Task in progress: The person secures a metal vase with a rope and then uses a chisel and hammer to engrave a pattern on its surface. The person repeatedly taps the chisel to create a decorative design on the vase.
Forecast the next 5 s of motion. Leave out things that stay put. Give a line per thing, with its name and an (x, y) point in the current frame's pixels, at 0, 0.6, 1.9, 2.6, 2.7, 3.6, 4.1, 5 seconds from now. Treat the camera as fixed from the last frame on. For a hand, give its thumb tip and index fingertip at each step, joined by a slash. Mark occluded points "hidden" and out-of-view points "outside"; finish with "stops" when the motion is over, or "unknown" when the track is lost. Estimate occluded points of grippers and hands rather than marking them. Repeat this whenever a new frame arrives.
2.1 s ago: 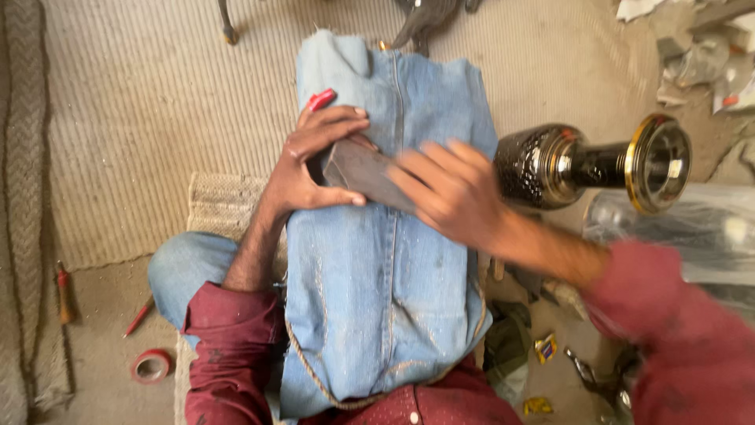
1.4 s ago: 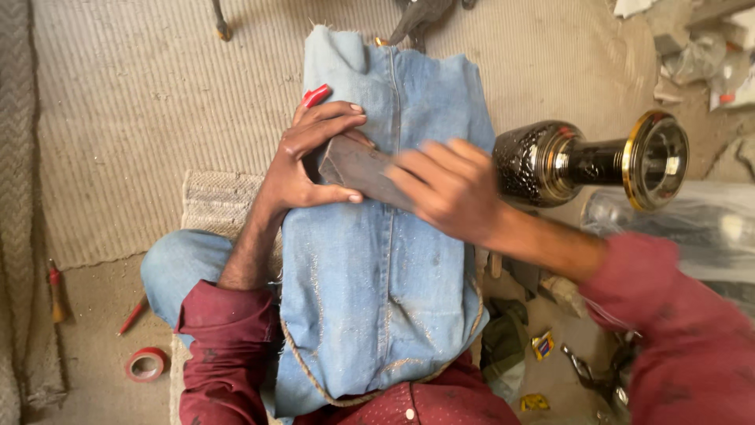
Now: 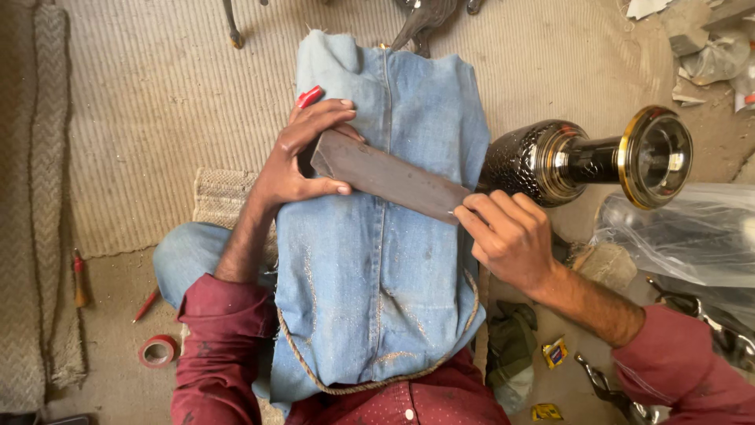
grey sharpening stone: (392, 178) (391, 173) (391, 173) (391, 173) (391, 173) (374, 162) (183, 65) (211, 115)
red-banded engraving chisel: (452, 214) (436, 310) (439, 325) (436, 320) (427, 321) (260, 159) (216, 167) (146, 181)
left hand: (357, 193)/(357, 109) (428, 307)/(425, 284) (428, 304)/(430, 297) (433, 303)/(429, 294) (427, 303)/(425, 298) (362, 186)/(370, 128) (197, 96)/(128, 67) (216, 113)/(188, 93)
right hand: (483, 224)/(464, 207) (442, 311)/(432, 292) (447, 316)/(430, 301) (440, 294)/(421, 287) (441, 293)/(427, 285) outside (558, 192)/(593, 184) unknown

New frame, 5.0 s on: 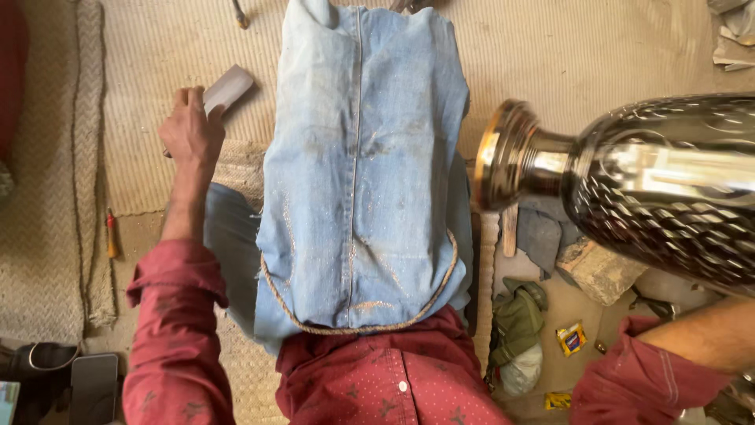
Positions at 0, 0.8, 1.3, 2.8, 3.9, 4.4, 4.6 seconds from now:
grey sharpening stone: (224, 94) (209, 104) stops
red-banded engraving chisel: (168, 153) (256, 339) (238, 328) hidden (229, 179) (291, 93) (303, 92)
engraved metal vase: hidden (392, 188) (382, 187) (382, 187) (382, 187) (375, 187) (373, 186)
thin twisted rope: (356, 331) (305, 324) (291, 308) (368, 264) (370, 290) stops
left hand: (228, 93)/(203, 74) (325, 333)/(331, 326) (304, 331)/(314, 307) (244, 219)/(242, 217) (231, 187)/(235, 167) (298, 103)/(314, 86) (310, 108)/(326, 91)

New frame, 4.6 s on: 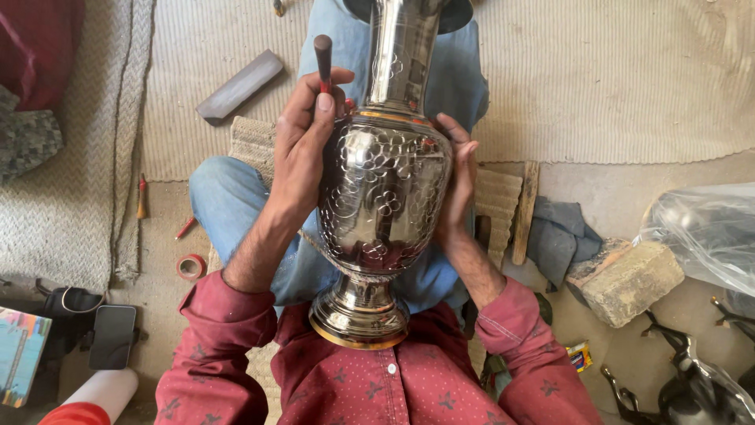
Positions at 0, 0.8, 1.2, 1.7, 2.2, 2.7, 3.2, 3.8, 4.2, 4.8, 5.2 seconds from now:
red-banded engraving chisel: (324, 80) (253, 139) (288, 102) (316, 82) (299, 89) (349, 138) (415, 148) (417, 151) (424, 163) (441, 185) (443, 189)
engraved metal vase: (382, 177) (379, 176) (379, 176) (378, 184) (398, 189) stops
dark wooden mallet stick: (483, 233) (483, 233) (483, 233) (483, 233) (476, 249) (473, 258) (566, 210) (587, 222) (587, 211) (593, 212) (603, 274)
left hand: (329, 96)/(347, 81) (272, 147)/(255, 125) (302, 108)/(291, 79) (324, 88)/(331, 63) (309, 96)/(310, 75) (364, 160)/(349, 104) (424, 170)/(428, 112) (423, 175)/(436, 111) (423, 184)/(451, 121) (428, 203)/(487, 155) (427, 204)/(495, 162)
right hand: (479, 146)/(440, 120) outside/(411, 415) (486, 269)/(500, 260) (459, 149)/(427, 128) (474, 163)/(472, 144) (455, 292)/(476, 255) (533, 271)/(549, 235) (501, 271)/(532, 230) (500, 269)/(537, 226) (518, 260)/(582, 219) (549, 269)/(638, 247)

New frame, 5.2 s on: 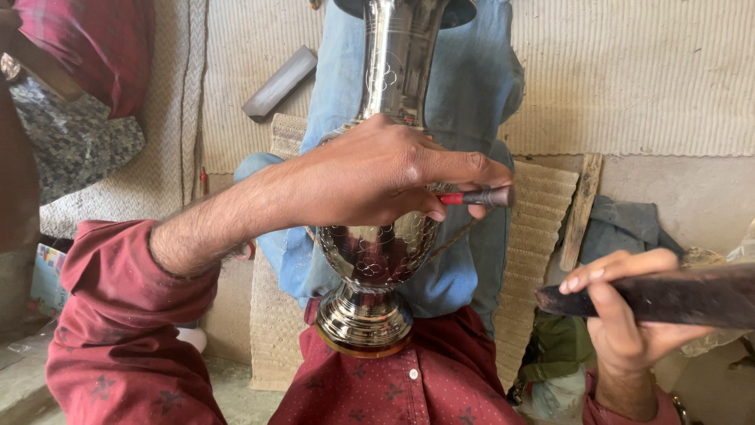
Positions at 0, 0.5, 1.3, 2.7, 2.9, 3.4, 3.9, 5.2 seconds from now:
red-banded engraving chisel: (454, 198) (433, 181) (383, 182) (463, 213) (460, 222) (418, 188) (383, 198) (465, 220)
dark wooden mallet stick: (667, 297) (647, 145) (511, 116) (638, 222) (636, 241) (552, 139) (518, 118) (630, 240)
left hand: (440, 212)/(511, 172) (430, 195)/(465, 144) (391, 184)/(371, 146) (433, 216)/(515, 189) (432, 227)/(519, 210) (411, 195)/(438, 145) (398, 195)/(368, 166) (444, 232)/(523, 199)
right hand: (598, 283)/(720, 269) (596, 222)/(637, 191) (594, 183)/(552, 104) (537, 262)/(611, 226) (533, 263)/(605, 234) (591, 207)/(615, 138) (621, 181)/(583, 131) (551, 262)/(621, 244)

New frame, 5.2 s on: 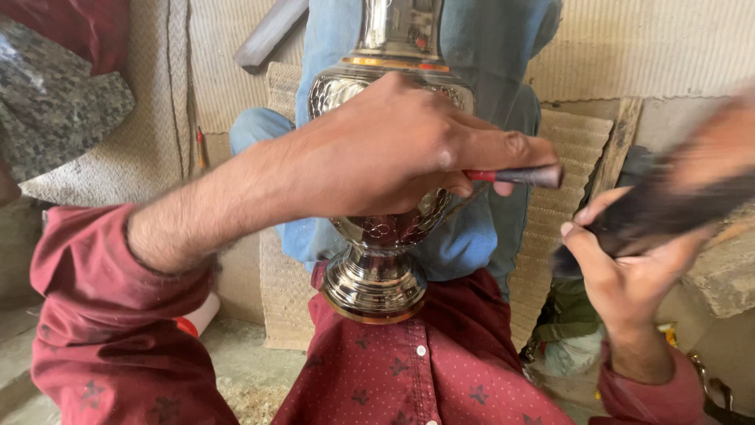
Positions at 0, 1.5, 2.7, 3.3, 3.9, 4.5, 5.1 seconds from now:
red-banded engraving chisel: (486, 176) (355, 219) (253, 236) (272, 213) (421, 154) (424, 151) (443, 154)
engraved metal vase: (387, 215) (387, 215) (386, 148) (391, 91) stops
dark wooden mallet stick: (672, 195) (583, 179) (538, 183) (538, 183) (542, 199) (712, 182) (715, 122)
left hand: (461, 191)/(559, 149) (352, 224)/(393, 217) (276, 217)/(248, 210) (300, 212)/(273, 189) (426, 169)/(433, 101) (425, 165)/(439, 108) (436, 164)/(469, 110)
right hand: (576, 221)/(660, 200) (555, 213)/(604, 174) (388, 286)/(378, 208) (475, 246)/(487, 238) (538, 209)/(556, 180) (619, 217)/(670, 187) (625, 202)/(647, 183)

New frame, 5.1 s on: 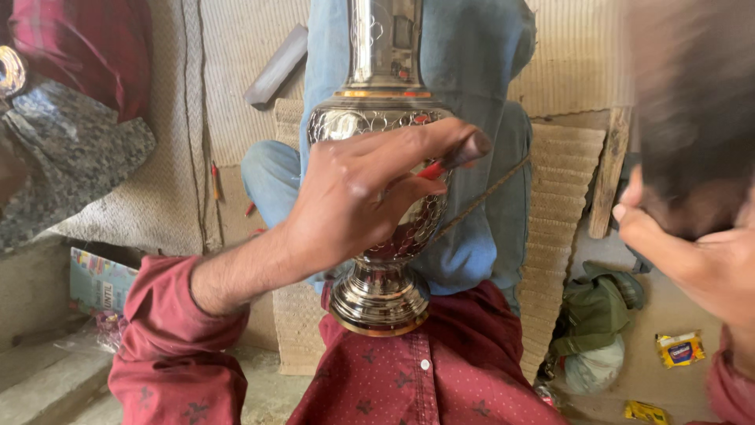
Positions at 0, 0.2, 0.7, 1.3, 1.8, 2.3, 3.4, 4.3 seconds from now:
red-banded engraving chisel: (435, 170) (449, 175) (467, 215) (458, 256) (467, 202) (467, 216) (393, 188) (447, 188)
dark wooden mallet stick: (690, 124) (652, 136) (571, 243) (585, 330) (642, 259) (643, 261) (517, 136) (722, 256)
left hand: (430, 180)/(455, 128) (437, 194)/(488, 138) (449, 226)/(529, 204) (447, 263)/(520, 289) (451, 220)/(526, 187) (446, 236)/(531, 212) (399, 185)/(390, 168) (438, 201)/(475, 156)
right hand: (621, 206)/(640, 186) (602, 227)/(653, 162) (551, 258)/(593, 254) (546, 264)/(588, 277) (563, 263)/(650, 266) (560, 261)/(648, 266) (670, 181)/(596, 110) (659, 252)/(677, 240)

